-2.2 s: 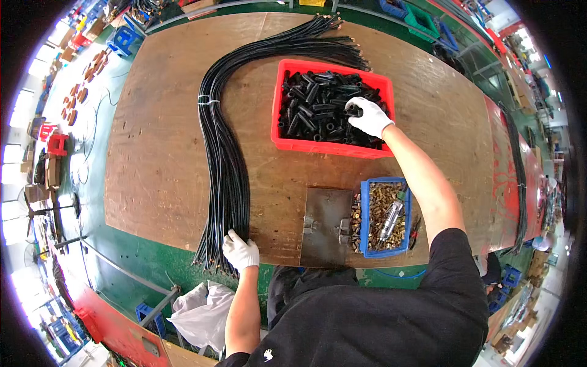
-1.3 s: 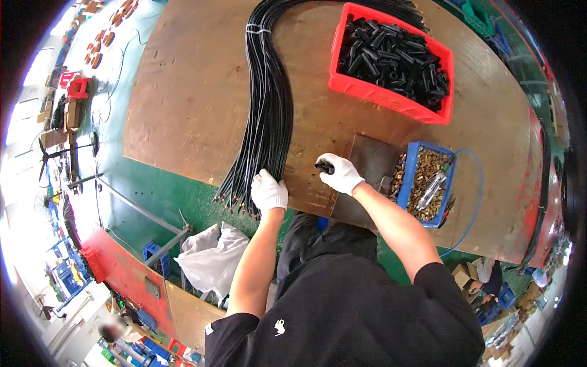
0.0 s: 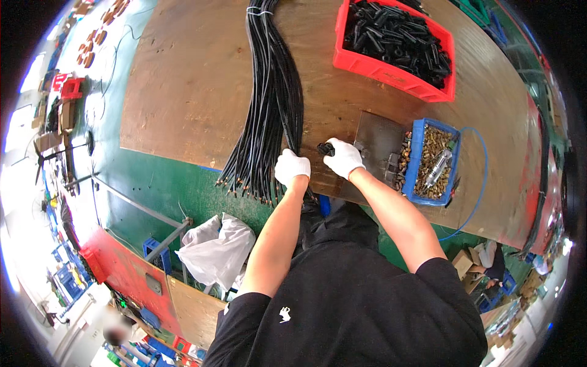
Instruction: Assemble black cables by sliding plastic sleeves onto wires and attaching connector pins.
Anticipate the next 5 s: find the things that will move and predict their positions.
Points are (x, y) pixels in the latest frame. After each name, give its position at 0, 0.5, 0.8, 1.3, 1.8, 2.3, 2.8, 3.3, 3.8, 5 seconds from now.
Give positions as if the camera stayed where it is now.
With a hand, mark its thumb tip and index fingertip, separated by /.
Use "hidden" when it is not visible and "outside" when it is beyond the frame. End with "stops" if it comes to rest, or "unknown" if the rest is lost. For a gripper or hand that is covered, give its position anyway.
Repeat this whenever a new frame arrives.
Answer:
bundle of black cables: (273, 73) (274, 73) (276, 79) (274, 88) (272, 89) (273, 82) (276, 85) (274, 85) (276, 90) (278, 89)
handful of black plastic sleeves: (326, 149) (345, 177) (345, 183) (345, 207) (343, 209) (329, 197) (307, 172) (316, 165) (326, 145) (345, 208)
left hand: (295, 159)/(289, 158) (311, 155)/(296, 155) (311, 154)/(311, 155) (310, 155)/(308, 155) (310, 156)/(307, 155) (312, 157)/(311, 156) (295, 153)/(296, 155) (308, 157)/(308, 158) (298, 157)/(301, 154) (311, 155)/(311, 154)
right hand: (328, 157)/(330, 149) (335, 186)/(340, 176) (335, 192)/(338, 181) (337, 217)/(338, 205) (335, 220)/(336, 209) (320, 206)/(318, 192) (303, 183)/(301, 174) (308, 173)/(313, 163) (317, 145)/(320, 142) (337, 216)/(339, 204)

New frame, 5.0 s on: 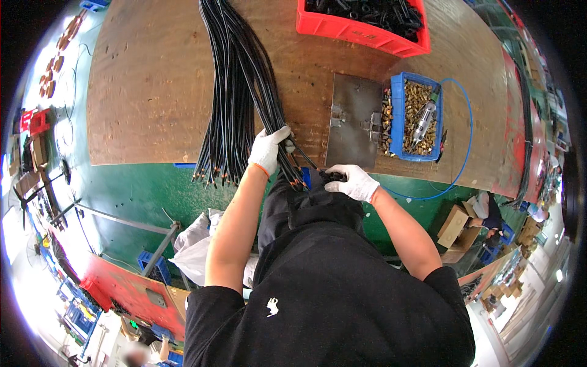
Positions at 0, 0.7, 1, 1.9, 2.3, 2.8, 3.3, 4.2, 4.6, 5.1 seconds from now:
handful of black plastic sleeves: (333, 178) (292, 109) (299, 114) (330, 178) (329, 184) (326, 184) (307, 170) (320, 166) (324, 179) (323, 175)
right hand: (327, 188)/(326, 175) (279, 110)/(286, 108) (289, 111)/(291, 111) (325, 186)/(324, 172) (324, 195)/(323, 179) (321, 192)/(321, 179) (297, 175)/(296, 171) (314, 175)/(312, 159) (322, 189)/(316, 174) (316, 184)/(313, 169)

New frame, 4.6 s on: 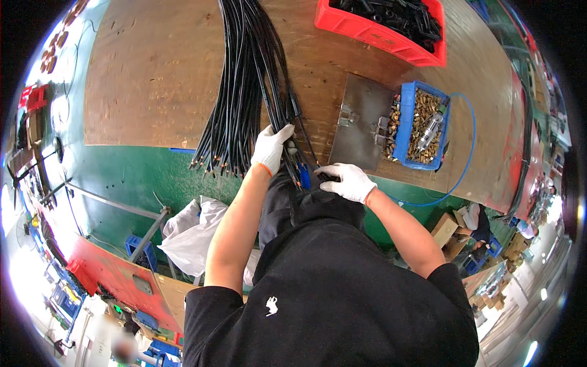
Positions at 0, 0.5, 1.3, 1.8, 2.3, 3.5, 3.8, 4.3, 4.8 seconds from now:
bundle of black cables: (251, 60) (249, 56) (250, 56) (251, 56) (249, 51) (247, 45) (247, 41) stops
handful of black plastic sleeves: (327, 177) (325, 173) (307, 122) (331, 164) (340, 177) hidden hidden hidden hidden
left hand: (292, 126)/(290, 130) (295, 128)/(293, 128) (274, 129)/(273, 127) (289, 125)/(289, 127) (293, 121)/(292, 122) (264, 135)/(255, 124) (266, 133)/(244, 115) (264, 126)/(243, 114) (265, 120)/(254, 111)
right hand: (324, 187)/(318, 171) (318, 182)/(316, 166) (301, 108)/(296, 103) (327, 171)/(324, 158) (335, 185)/(333, 170) (307, 115)/(310, 107) (328, 135)/(329, 129) (327, 131)/(327, 126) (329, 138)/(329, 133)

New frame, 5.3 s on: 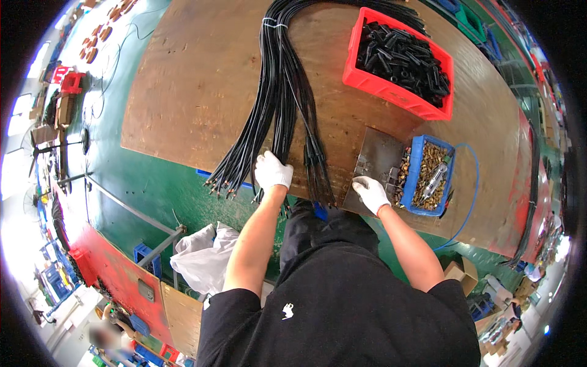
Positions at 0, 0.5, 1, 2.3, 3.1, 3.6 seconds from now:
left hand: (285, 166)/(270, 158) (261, 161)/(252, 156) (286, 165)/(278, 160) (292, 162)/(292, 160) (287, 166)/(285, 162) (285, 170)/(283, 166)
right hand: (354, 184)/(354, 181) (356, 188)/(355, 185) (354, 191)/(354, 186) (360, 184)/(359, 182) (419, 102)/(436, 94) (416, 81)/(435, 71)

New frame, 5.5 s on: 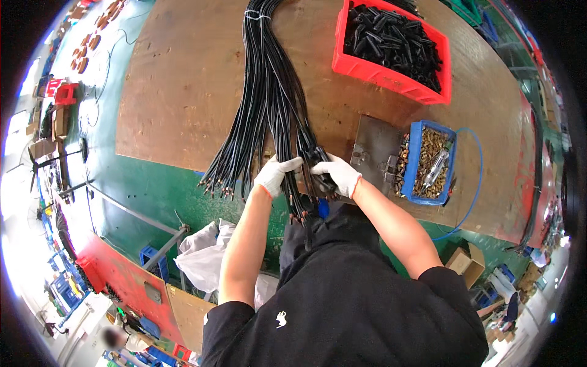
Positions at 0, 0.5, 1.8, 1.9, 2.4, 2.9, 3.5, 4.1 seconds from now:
bundle of black cables: (269, 81) (271, 80) (268, 82) (267, 85) (269, 95) stops
handful of black plastic sleeves: (322, 176) (315, 175) (309, 176) (311, 180) (327, 202) (339, 218) (336, 217) (307, 159)
right hand: (314, 170)/(310, 165) (311, 182)/(308, 166) (301, 173)/(300, 172) (305, 177)/(303, 176) (317, 204)/(315, 195) (335, 228)/(333, 215) (327, 224)/(327, 214) (298, 153)/(300, 153)

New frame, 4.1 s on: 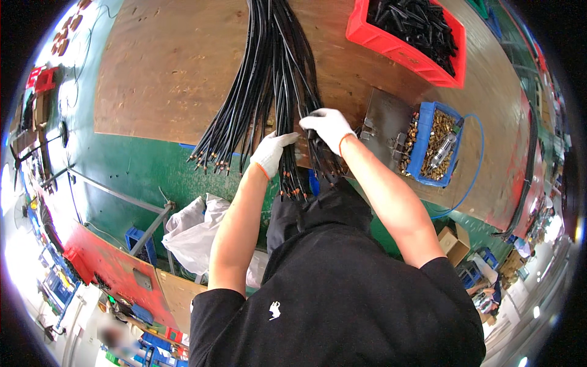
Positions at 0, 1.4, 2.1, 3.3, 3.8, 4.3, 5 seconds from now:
handful of black plastic sleeves: (312, 131) (310, 160) (307, 172) (323, 186) (302, 134) (303, 131) (306, 159)
right hand: (302, 124)/(304, 125) (299, 157)/(296, 152) (296, 172)/(292, 163) (315, 192)/(315, 179) (294, 129)/(298, 124) (291, 122)/(297, 129) (298, 161)/(298, 156)

